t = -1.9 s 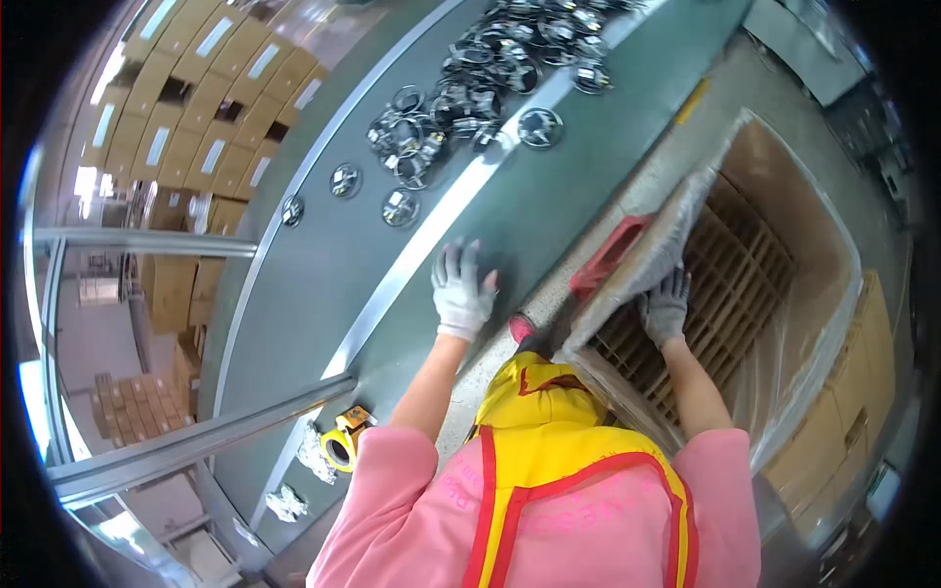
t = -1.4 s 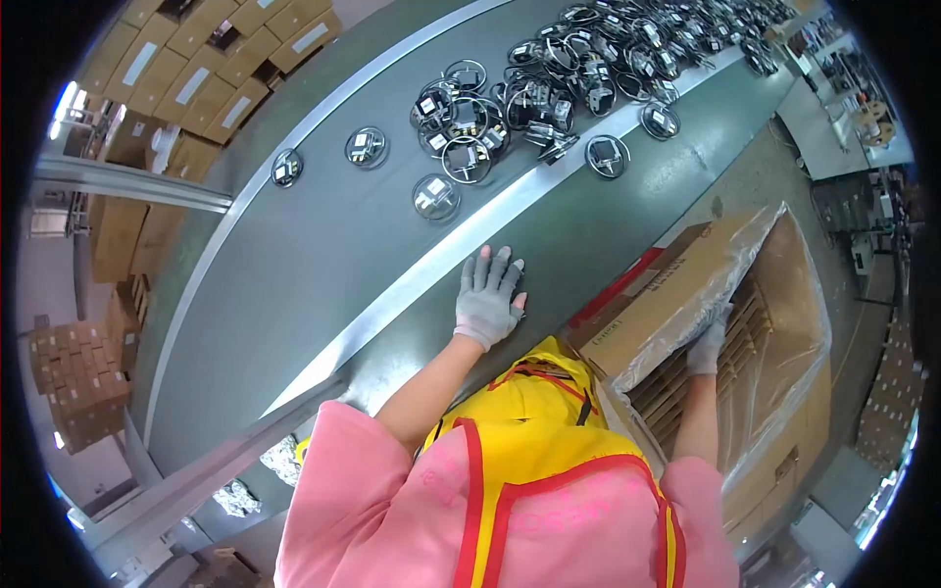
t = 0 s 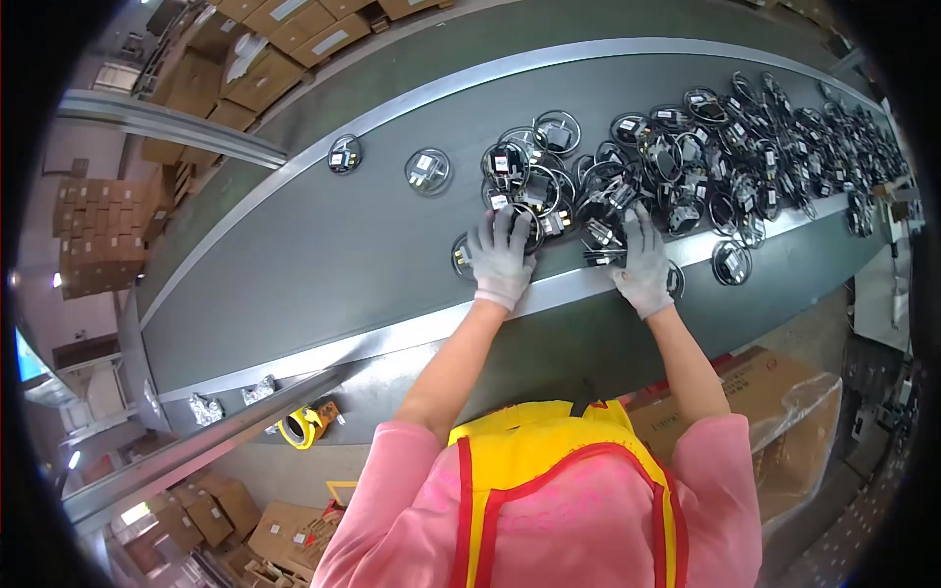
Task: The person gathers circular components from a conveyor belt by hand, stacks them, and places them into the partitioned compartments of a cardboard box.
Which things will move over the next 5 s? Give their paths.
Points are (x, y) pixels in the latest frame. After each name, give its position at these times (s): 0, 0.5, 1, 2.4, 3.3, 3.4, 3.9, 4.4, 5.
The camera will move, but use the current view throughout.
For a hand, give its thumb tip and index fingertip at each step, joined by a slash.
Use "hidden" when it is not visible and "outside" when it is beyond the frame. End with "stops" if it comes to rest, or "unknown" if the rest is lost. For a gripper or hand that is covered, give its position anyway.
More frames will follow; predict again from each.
bunch of coiled metal components: (469, 256) (371, 275) (364, 293) (364, 293) (357, 297) (357, 295) (354, 291) (499, 214) (328, 255)
bunch of coiled metal components: hidden hidden hidden hidden (464, 205) (450, 225) (459, 248) (631, 248) (441, 234)
left hand: (526, 254)/(526, 218) (393, 252)/(397, 226) (420, 273)/(402, 246) (411, 262)/(408, 236) (370, 316)/(362, 309) (374, 319)/(363, 308) (376, 304)/(365, 301) (532, 243)/(518, 236) (340, 288)/(333, 273)
right hand: (608, 263)/(629, 213) (494, 253)/(490, 214) (537, 203)/(540, 197) (470, 282)/(469, 265) (465, 231)/(466, 220) (461, 231)/(460, 232) (468, 271)/(474, 258) (608, 270)/(606, 261) (459, 252)/(459, 235)

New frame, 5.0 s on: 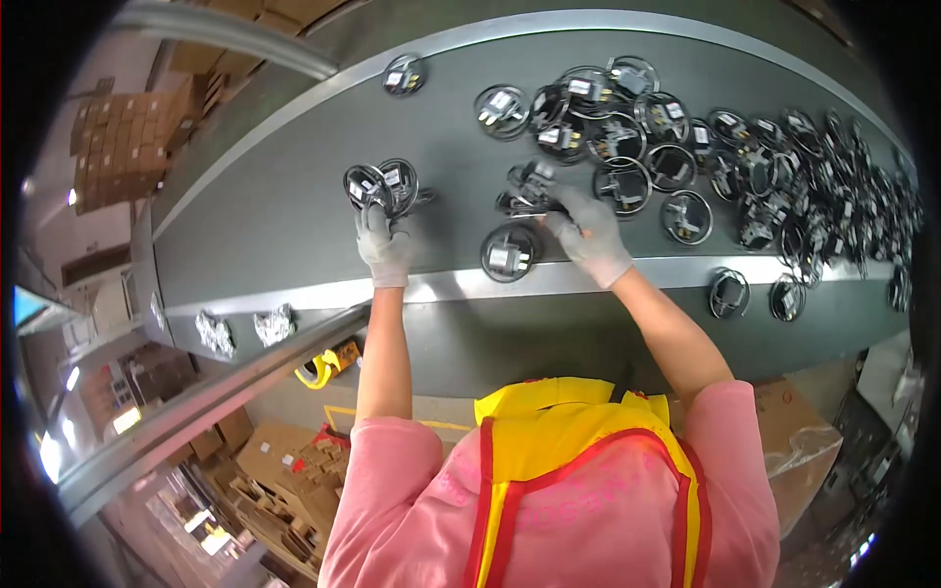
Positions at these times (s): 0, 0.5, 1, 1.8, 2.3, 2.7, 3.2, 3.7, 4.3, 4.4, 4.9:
bunch of coiled metal components: (381, 187) (363, 238) (395, 217) (395, 212) (385, 226) (385, 225) (383, 224) (382, 224) (398, 235) (426, 231) (428, 182)
bunch of coiled metal components: (529, 191) (551, 172) (656, 199) (647, 113) (481, 223) (533, 27) (552, 77) (591, 153) (613, 187) (587, 207) (530, 232)
coiled metal component: (509, 253) (509, 253) (509, 253) (509, 253) (509, 253) (509, 253) (509, 253) (429, 226) hidden hidden hidden
left hand: (391, 226)/(386, 208) (386, 247)/(380, 244) (426, 237)/(412, 229) (425, 230)/(413, 219) (414, 236)/(401, 239) (414, 236)/(400, 238) (414, 236)/(401, 238) (414, 236)/(399, 236) (429, 250)/(416, 243) (437, 258)/(429, 243) (462, 194)/(448, 194)
right hand: (546, 217)/(549, 198) (573, 204)/(564, 189) (645, 218)/(643, 221) (624, 139)/(631, 134) (496, 229)/(497, 205) (524, 49)/(544, 45) (549, 111)/(559, 83) (591, 185)/(602, 180) (610, 228)/(611, 213) (610, 240)/(603, 224) (548, 262)/(548, 243)

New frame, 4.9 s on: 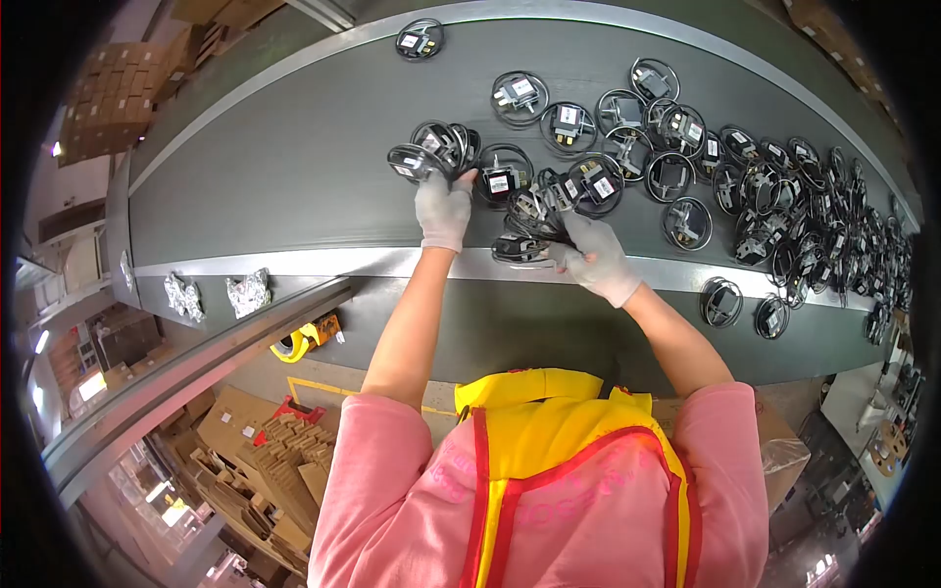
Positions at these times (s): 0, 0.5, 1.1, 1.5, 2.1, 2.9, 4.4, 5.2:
bunch of coiled metal components: (434, 153) (457, 124) (438, 203) (495, 210) (662, 316) (752, 485) (761, 462) (754, 471)
bunch of coiled metal components: (538, 218) (593, 135) (517, 79) (631, 146) (756, 546) (734, 505) (737, 489) (735, 489)
coiled metal component: (501, 176) (501, 176) (501, 176) (545, 221) hidden hidden hidden hidden
left hand: (469, 169)/(454, 168) (482, 155)/(471, 147) (473, 228)/(466, 209) (493, 232)/(501, 200) (673, 305)/(659, 307) (745, 485)/(747, 481) (755, 452)/(760, 450) (744, 460)/(757, 454)
right hand: (553, 250)/(555, 230) (603, 147)/(605, 144) (523, 118)/(520, 101) (618, 190)/(631, 156) (739, 555)/(752, 553) (739, 503)/(734, 506) (724, 501)/(726, 502) (723, 491)/(732, 500)

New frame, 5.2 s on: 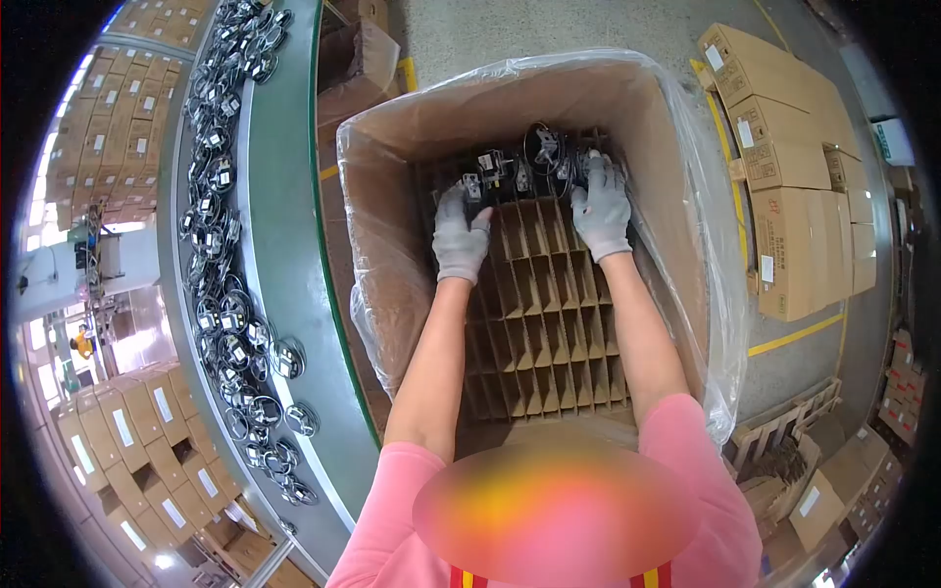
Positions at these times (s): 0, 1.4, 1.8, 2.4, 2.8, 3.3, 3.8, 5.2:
bunch of coiled metal components: (487, 175) (470, 177) (476, 183) (463, 187) (463, 187) (463, 187) hidden hidden
bunch of coiled metal components: (566, 159) (557, 171) (551, 164) (558, 165) (537, 172) (539, 172) hidden hidden
left hand: (480, 210)/(458, 188) (460, 184)/(452, 185) (482, 193)/(459, 179) (533, 166)/(522, 158) (509, 175)/(507, 174) (545, 187)/(532, 168) (507, 213)/(502, 201) (302, 506)/(293, 505)
right hand: (581, 184)/(592, 151) (582, 184)/(581, 162) (557, 173)/(570, 170) (575, 171)/(584, 166) (540, 193)/(543, 180) (553, 190)/(555, 166) (542, 192)/(549, 162) (292, 455)/(279, 450)

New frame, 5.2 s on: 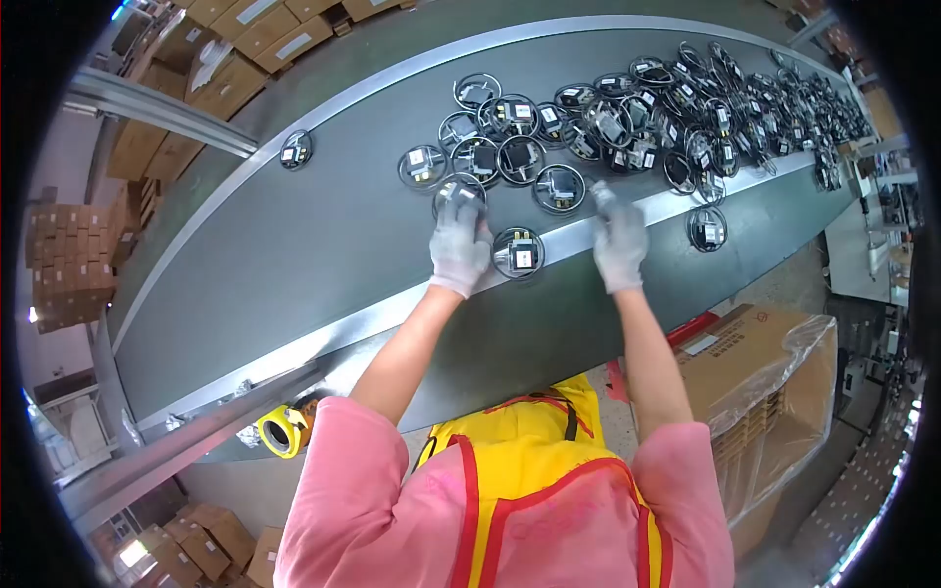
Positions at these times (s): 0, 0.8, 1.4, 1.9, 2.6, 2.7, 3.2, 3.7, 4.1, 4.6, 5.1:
coiled metal component: (422, 166) (306, 198) (280, 222) stops
left hand: (482, 222)/(479, 204) (366, 192)/(339, 167) (366, 194)/(357, 177) (355, 233)/(337, 206) (346, 290)/(341, 267) (344, 269)/(331, 246) (321, 177)/(307, 169) (438, 112)/(422, 112) (396, 132)/(389, 123) (431, 236)/(428, 222) (468, 244)/(459, 222)
right hand: (597, 218)/(610, 201) (407, 222)/(390, 190) (475, 146)/(478, 117) (456, 174)/(437, 148) (409, 158)/(408, 136) (432, 134)/(433, 111) (486, 81)/(483, 71) (462, 96)/(460, 71) (503, 50)/(512, 40) (469, 91)/(471, 84) (539, 189)/(526, 174)

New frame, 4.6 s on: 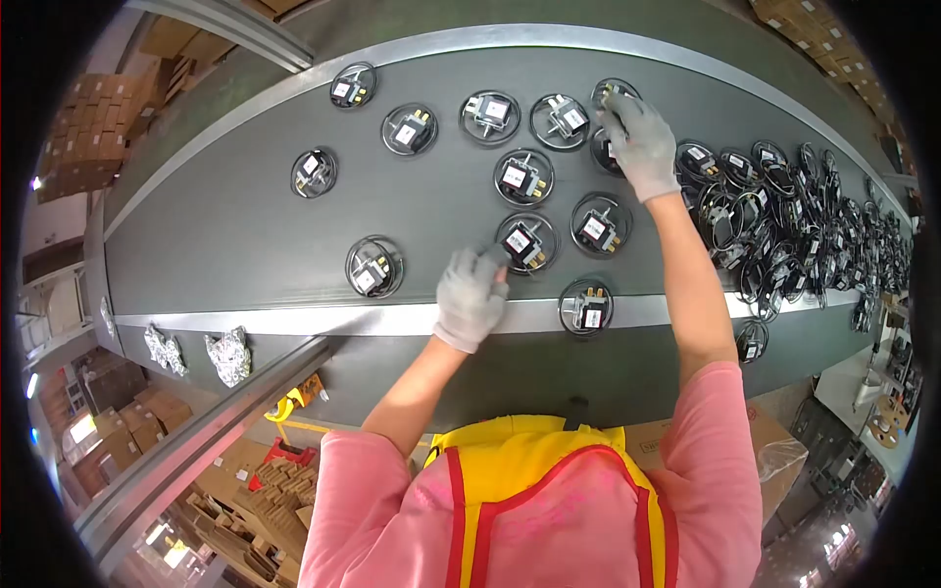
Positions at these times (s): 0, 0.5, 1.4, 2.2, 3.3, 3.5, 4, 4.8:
bunch of coiled metal components: hidden hidden (410, 254) (425, 259) (331, 109) (383, 117) (419, 130) (366, 122)
bunch of coiled metal components: hidden hidden (659, 202) (576, 129) (504, 99) (497, 107) (554, 69) (556, 117)
left hand: (500, 271)/(502, 256) (535, 290)/(535, 263) (414, 270)/(415, 267) (430, 298)/(423, 281) (363, 118)/(353, 115) (400, 138)/(389, 132) (432, 171)/(424, 155) (387, 133)/(380, 126)
right hand: (606, 116)/(610, 106) (627, 253)/(623, 234) (657, 230)/(659, 216) (566, 160)/(565, 155) (490, 134)/(510, 133) (499, 138)/(497, 124) (528, 96)/(538, 93) (563, 153)/(571, 149)

